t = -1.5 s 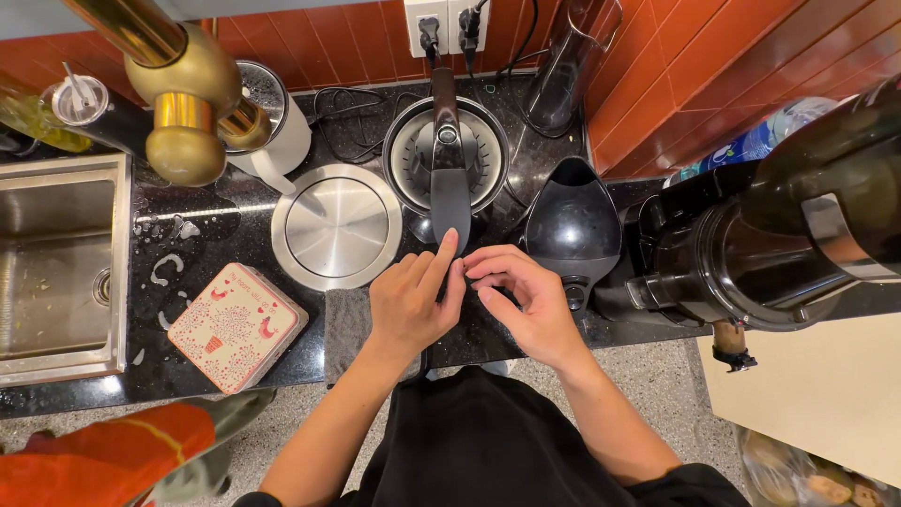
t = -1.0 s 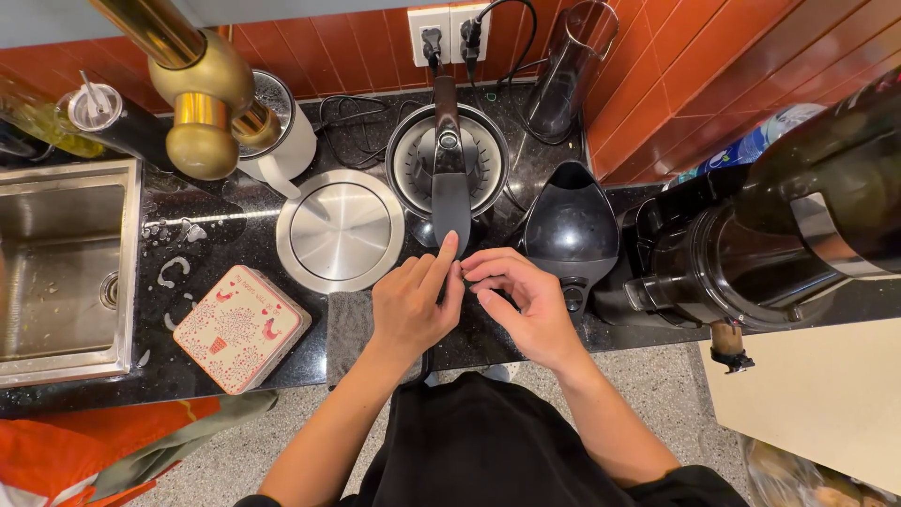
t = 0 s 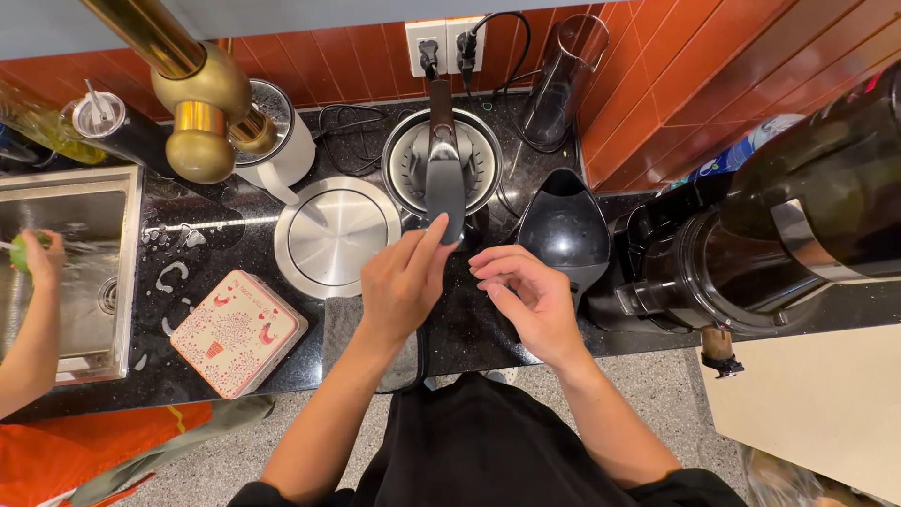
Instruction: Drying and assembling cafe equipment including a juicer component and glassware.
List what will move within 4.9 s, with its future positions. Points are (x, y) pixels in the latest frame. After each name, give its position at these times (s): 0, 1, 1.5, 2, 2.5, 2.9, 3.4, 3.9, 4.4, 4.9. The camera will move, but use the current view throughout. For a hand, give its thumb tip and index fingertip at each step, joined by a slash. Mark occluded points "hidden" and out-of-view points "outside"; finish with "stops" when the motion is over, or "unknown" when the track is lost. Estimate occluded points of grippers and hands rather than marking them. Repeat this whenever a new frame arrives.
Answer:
black citrus juicer press arm: (443, 162) (413, 65) (413, 65) (413, 65) hidden hidden hidden hidden hidden hidden
left hand: (449, 245)/(444, 213) (459, 208)/(449, 176) (479, 299)/(481, 300) (273, 409)/(288, 403) outside outside outside outside outside outside
right hand: (489, 288)/(480, 276) (488, 293)/(480, 287) (499, 311)/(492, 303) (293, 377)/(285, 378) outside outside outside outside outside outside

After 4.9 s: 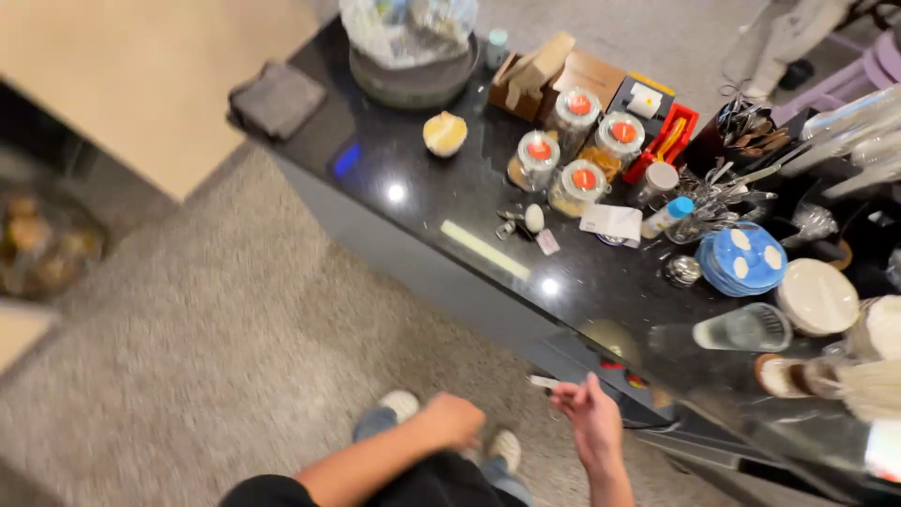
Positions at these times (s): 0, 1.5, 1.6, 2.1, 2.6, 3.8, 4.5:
left hand: (474, 451)/(462, 432) (652, 454)/(656, 485) (752, 483)/outside outside outside outside outside
right hand: (597, 379)/(583, 406) (735, 462)/(704, 457) (790, 503)/(759, 492) outside outside outside outside

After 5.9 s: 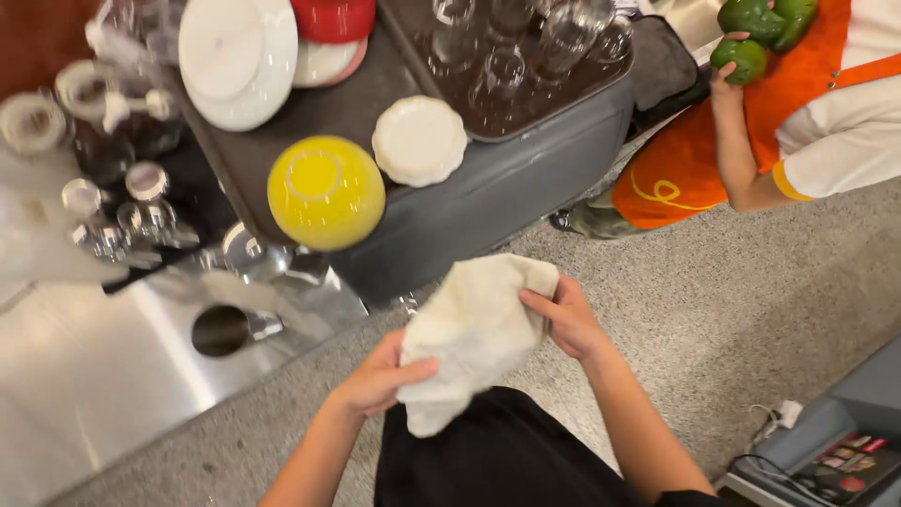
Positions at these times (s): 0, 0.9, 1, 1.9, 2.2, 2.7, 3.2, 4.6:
white drying cloth: (473, 332) (464, 263) (464, 257) (426, 151) (446, 153) (460, 141) (499, 168) (403, 262)
clear drinking glass: (501, 79) (501, 79) (501, 79) (519, 81) (510, 96) (536, 71) (490, 102) (383, 227)
left hand: (433, 364)/(455, 337) (440, 169)/(470, 162) (424, 178)/(445, 168) (473, 113)/(450, 85) (531, 116)/(501, 78) (547, 84)/(545, 78) (554, 152)/(554, 137) (438, 278)/(420, 260)
right hand: (522, 291)/(516, 272) (512, 86)/(520, 35) (510, 85)/(508, 17) (522, 101)/(561, 21) (508, 107)/(538, 25) (544, 64)/(538, 22) (542, 40)/(500, 50) (370, 222)/(361, 247)

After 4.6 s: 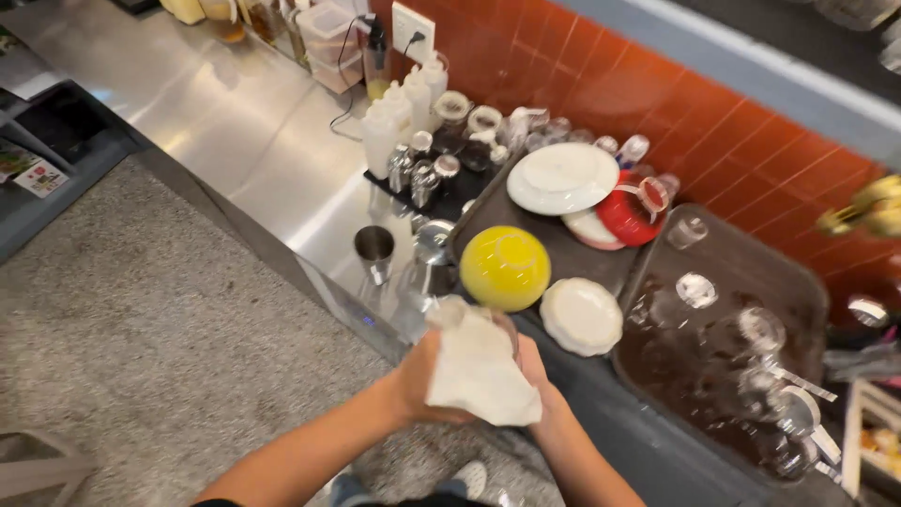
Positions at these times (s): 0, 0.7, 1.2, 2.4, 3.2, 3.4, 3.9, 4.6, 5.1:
white drying cloth: (476, 366) (203, 331) outside outside outside outside outside (664, 390) (685, 208)
clear drinking glass: (498, 335) (252, 307) (11, 456) outside hidden outside outside (728, 437) (795, 261)
left hand: (496, 393)/(504, 369) (294, 363)/(303, 329) (118, 469)/(85, 443) outside outside outside outside (680, 494)/(720, 396) (714, 288)/(751, 200)
right hand: (500, 321)/(477, 323) (321, 310)/(272, 300) (112, 406)/(56, 428) outside unknown

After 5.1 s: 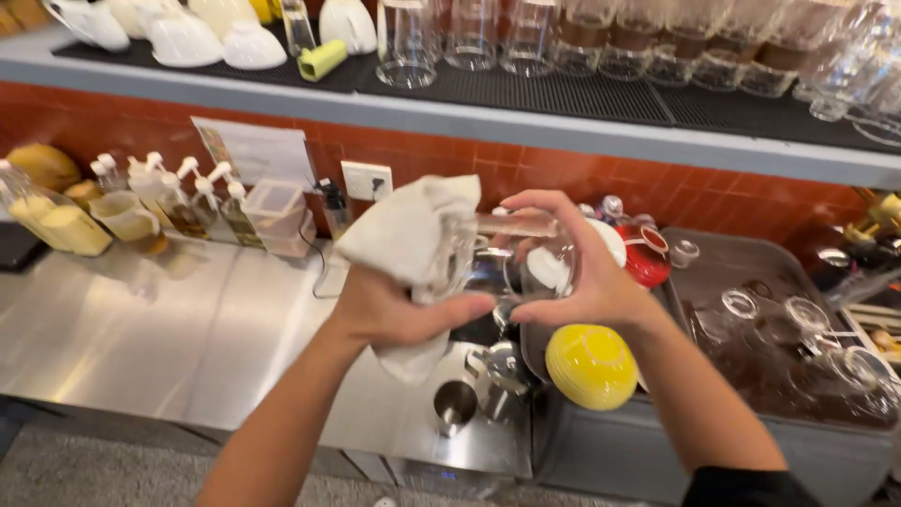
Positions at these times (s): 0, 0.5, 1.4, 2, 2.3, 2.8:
white drying cloth: (411, 246) (418, 7) (409, 58) (413, 56) (410, 55) (441, 292)
clear drinking glass: (514, 258) (496, 19) (488, 44) (493, 44) (494, 43) (517, 70)
left hand: (480, 312)/(464, 213) (484, 36)/(460, 22) (439, 68)/(413, 61) (440, 69)/(410, 59) (438, 65)/(415, 57) (466, 334)/(458, 274)
right hand: (526, 313)/(516, 194) (482, 91)/(510, 16) (471, 79)/(520, 47) (478, 82)/(527, 37) (479, 83)/(530, 36) (536, 318)/(543, 298)

